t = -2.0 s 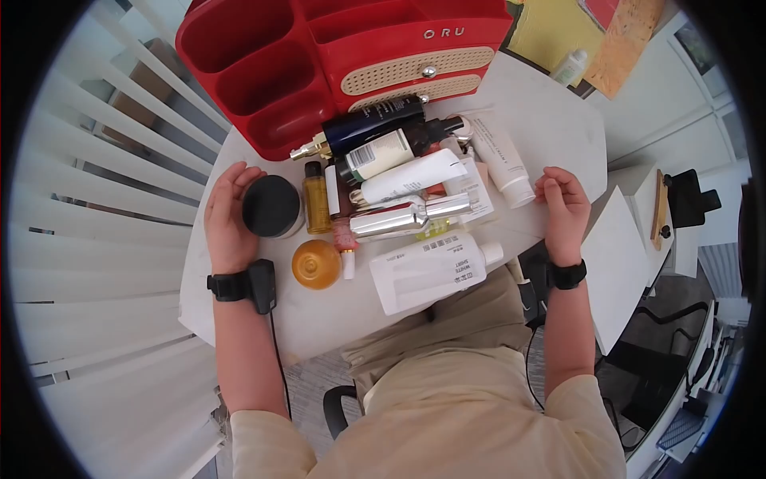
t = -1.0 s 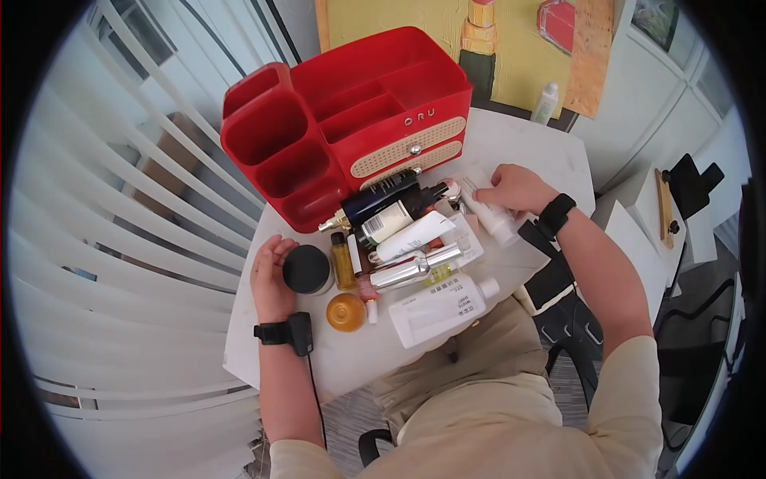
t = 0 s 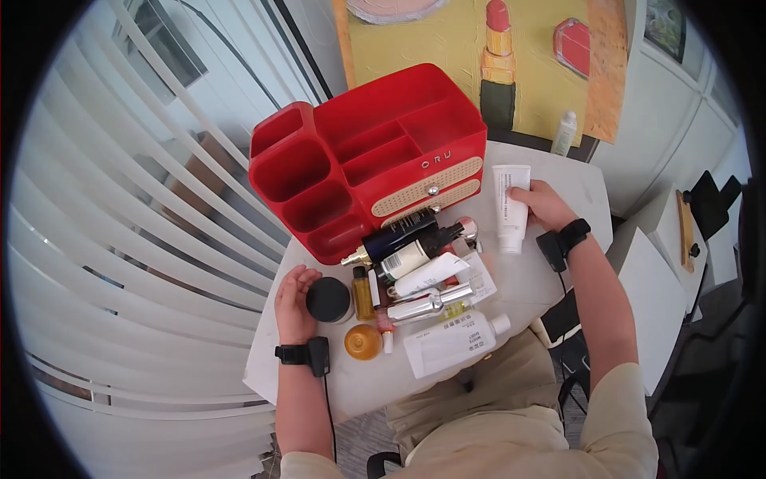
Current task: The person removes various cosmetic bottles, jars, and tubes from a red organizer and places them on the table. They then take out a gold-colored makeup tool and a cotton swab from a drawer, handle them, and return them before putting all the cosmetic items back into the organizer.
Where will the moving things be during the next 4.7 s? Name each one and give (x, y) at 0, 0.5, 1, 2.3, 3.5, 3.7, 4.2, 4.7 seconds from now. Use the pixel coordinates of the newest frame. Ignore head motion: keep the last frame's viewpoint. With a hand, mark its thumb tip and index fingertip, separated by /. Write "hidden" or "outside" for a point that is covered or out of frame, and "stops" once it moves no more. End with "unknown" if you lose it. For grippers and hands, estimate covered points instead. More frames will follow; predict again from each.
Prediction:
white cosmetic tube with white cap: (511, 208) (512, 214) (510, 216) (511, 217) (512, 218) (511, 218) (511, 228) (512, 226)

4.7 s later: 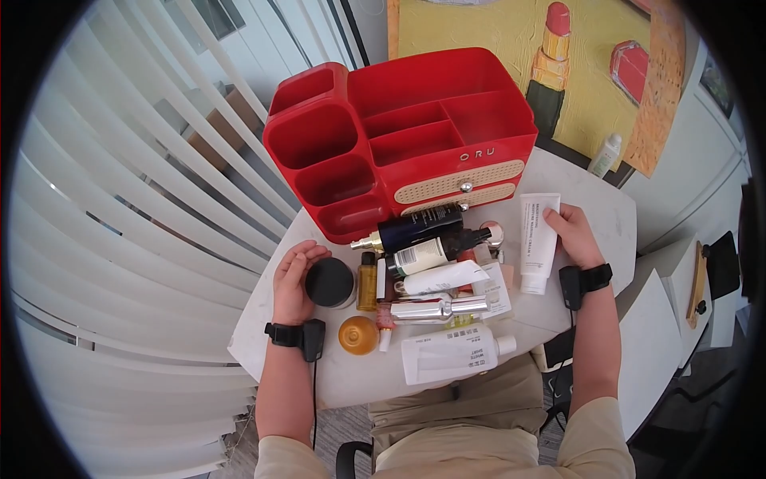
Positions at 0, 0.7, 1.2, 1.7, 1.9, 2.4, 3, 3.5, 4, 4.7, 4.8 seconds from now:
white cosmetic tube with white cap: (539, 242) (538, 241) (538, 241) (537, 241) (537, 241) (536, 239) (534, 240) (538, 244) (547, 228) (541, 241) (543, 244)

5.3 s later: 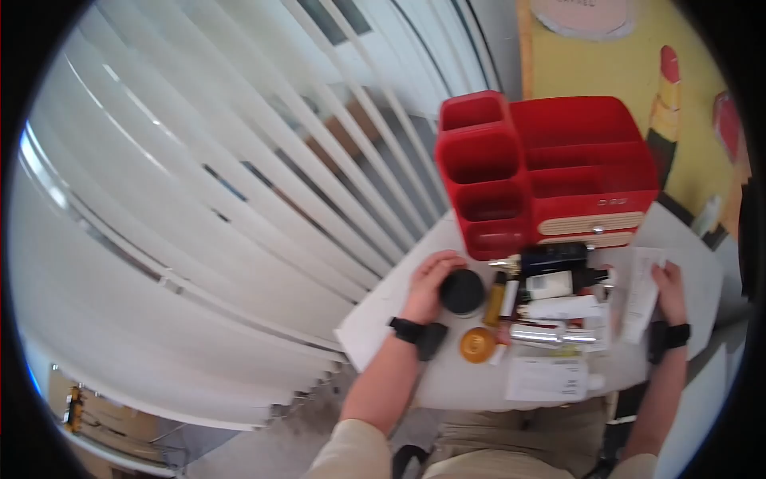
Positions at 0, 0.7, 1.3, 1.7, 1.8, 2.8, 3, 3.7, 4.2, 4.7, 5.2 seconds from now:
left hand: (447, 262)/(456, 253) (445, 260)/(454, 252) (437, 262)/(444, 252) (414, 300)/(422, 288) (411, 310)/(419, 298) (394, 458)/(400, 444) (378, 464)/(382, 451) (414, 324)/(421, 311) (425, 263)/(440, 254) stops
right hand: (655, 268)/(653, 264) (639, 269)/(635, 268) (662, 266)/(656, 264) (669, 304)/(665, 297) (668, 309)/(665, 302) (642, 455)/(641, 448) (651, 455)/(649, 449) (697, 305)/(691, 300) (689, 302)/(682, 299) (695, 302)/(688, 297) (694, 302)/(688, 297)

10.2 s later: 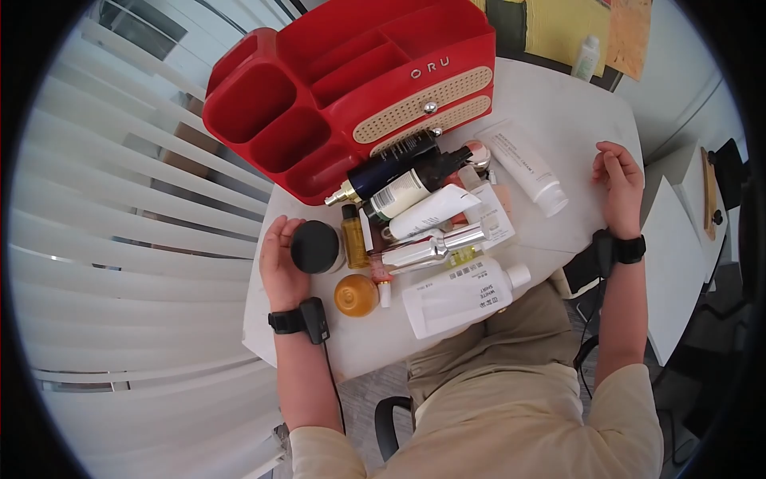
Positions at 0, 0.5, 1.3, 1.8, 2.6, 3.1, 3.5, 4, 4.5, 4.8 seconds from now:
left hand: (269, 234)/(285, 217) (270, 235)/(285, 217) (271, 236)/(285, 221) (274, 237)/(285, 220) (273, 238)/(285, 221) (275, 236)/(285, 219) (276, 236)/(280, 214) (275, 237)/(257, 219) stops
right hand: (606, 154)/(595, 148) (597, 150)/(586, 146) (568, 92)/(547, 83) (569, 95)/(549, 85) (565, 98)/(547, 89) (560, 101)/(540, 94) (560, 101)/(541, 94) (562, 95)/(567, 65) (571, 95)/(580, 69) (570, 93)/(573, 70)

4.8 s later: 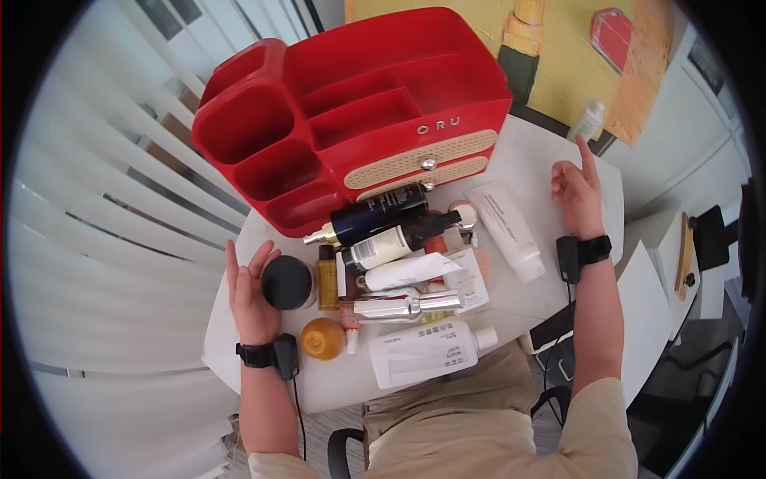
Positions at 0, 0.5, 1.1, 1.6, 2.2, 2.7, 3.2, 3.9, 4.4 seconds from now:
white cosmetic tube with white cap: (507, 230) (507, 230) (511, 235) (530, 226) outside (370, 21) (374, 22) (384, 17) (389, 18)
left hand: (242, 267)/(233, 242) (239, 264)/(237, 239) (240, 263)/(241, 239) (241, 265)/(240, 239) (242, 263)/(243, 239) (243, 262)/(246, 239) (244, 261)/(250, 239) stops
right hand: (568, 166)/(575, 140) (547, 172)/(537, 160) (489, 214)/(512, 194) (532, 189)/(534, 198) outside outside outside outside (458, 271)/(458, 254)

